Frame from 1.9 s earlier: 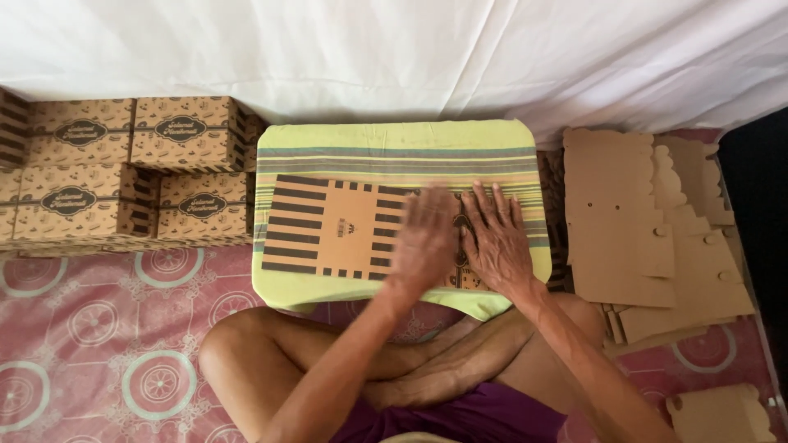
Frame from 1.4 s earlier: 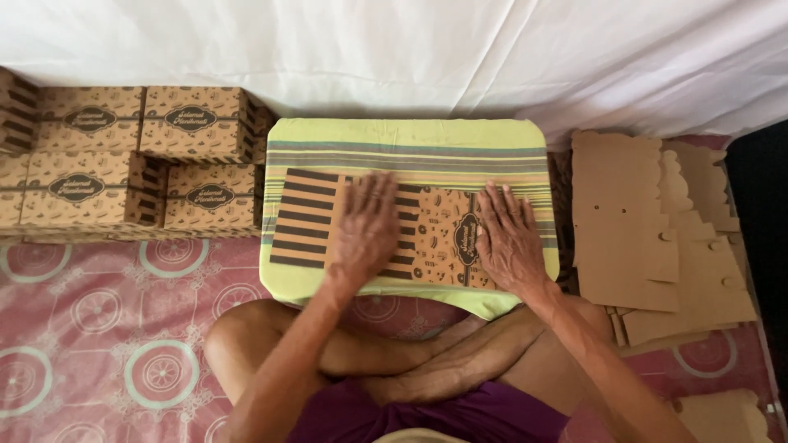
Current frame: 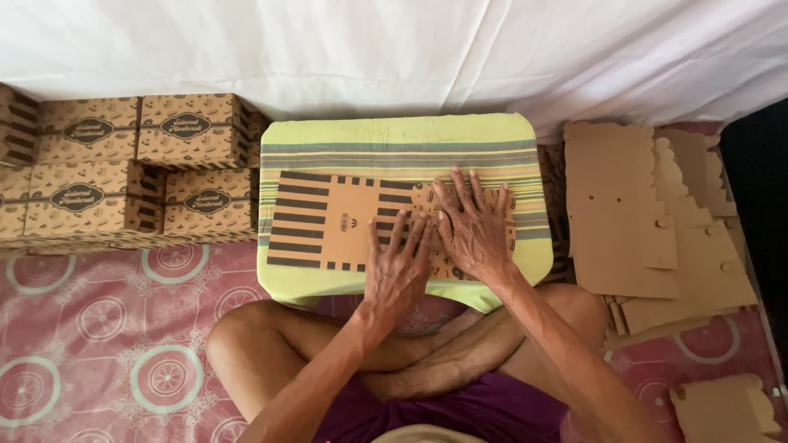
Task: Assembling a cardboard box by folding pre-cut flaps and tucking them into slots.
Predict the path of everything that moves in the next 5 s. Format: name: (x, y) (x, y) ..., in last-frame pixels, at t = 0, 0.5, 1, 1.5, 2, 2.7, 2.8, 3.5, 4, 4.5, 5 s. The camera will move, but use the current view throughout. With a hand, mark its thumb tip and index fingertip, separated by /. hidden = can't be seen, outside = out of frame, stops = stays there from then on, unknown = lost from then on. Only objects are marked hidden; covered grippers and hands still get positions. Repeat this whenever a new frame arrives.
left hand: (424, 253)/(435, 221) (428, 311)/(428, 264) (415, 227)/(417, 193) (387, 203)/(375, 165) (332, 206)/(312, 171) (357, 212)/(353, 172) (339, 210)/(331, 174) (410, 207)/(387, 171) (398, 249)/(385, 208) (299, 253)/(283, 214) (296, 245)/(285, 206)
right hand: (444, 214)/(437, 182) (444, 213)/(436, 182) (432, 229)/(427, 193) (423, 252)/(429, 200) (434, 249)/(441, 198) (461, 231)/(470, 190) (472, 230)/(482, 189) (475, 230)/(485, 189) (445, 239)/(442, 202) stops

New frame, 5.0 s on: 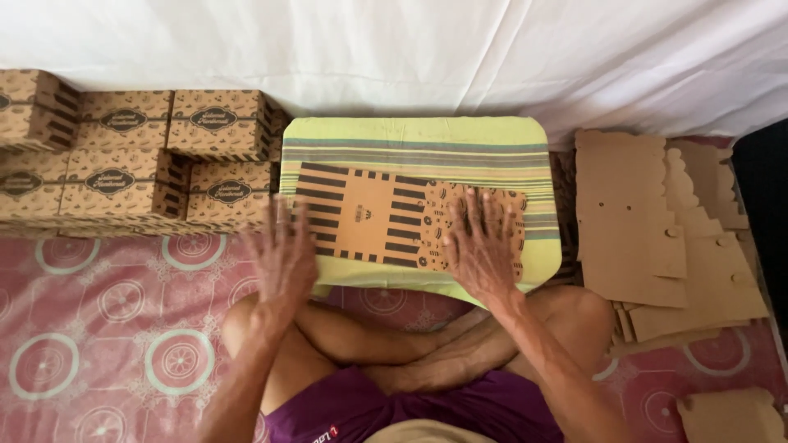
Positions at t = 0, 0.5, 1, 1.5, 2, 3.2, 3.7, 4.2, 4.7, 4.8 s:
left hand: (313, 235)/(304, 198) (368, 225)/(360, 192) (369, 228)/(359, 192) (369, 229)/(359, 191) (375, 232)/(357, 191) stops
right hand: (450, 235)/(454, 201) (398, 250)/(398, 218) (487, 263)/(485, 228) (505, 269)/(504, 234) (458, 267)/(450, 240) (486, 251)/(485, 219) (489, 250)/(491, 222) (422, 244)/(422, 214) (486, 251)/(484, 219) (504, 250)/(504, 220)

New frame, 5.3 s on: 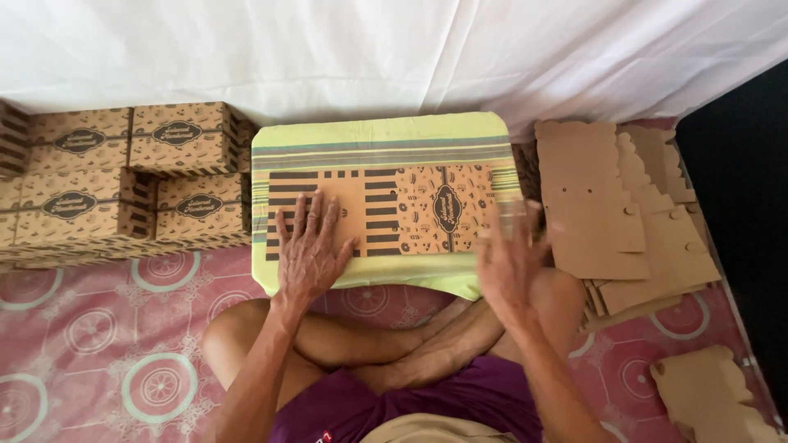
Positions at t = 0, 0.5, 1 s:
left hand: (354, 240)/(335, 200) (355, 233)/(337, 195) (411, 247)/(393, 212)
right hand: (484, 234)/(488, 203) (413, 206)/(417, 173) (415, 209)/(416, 175)

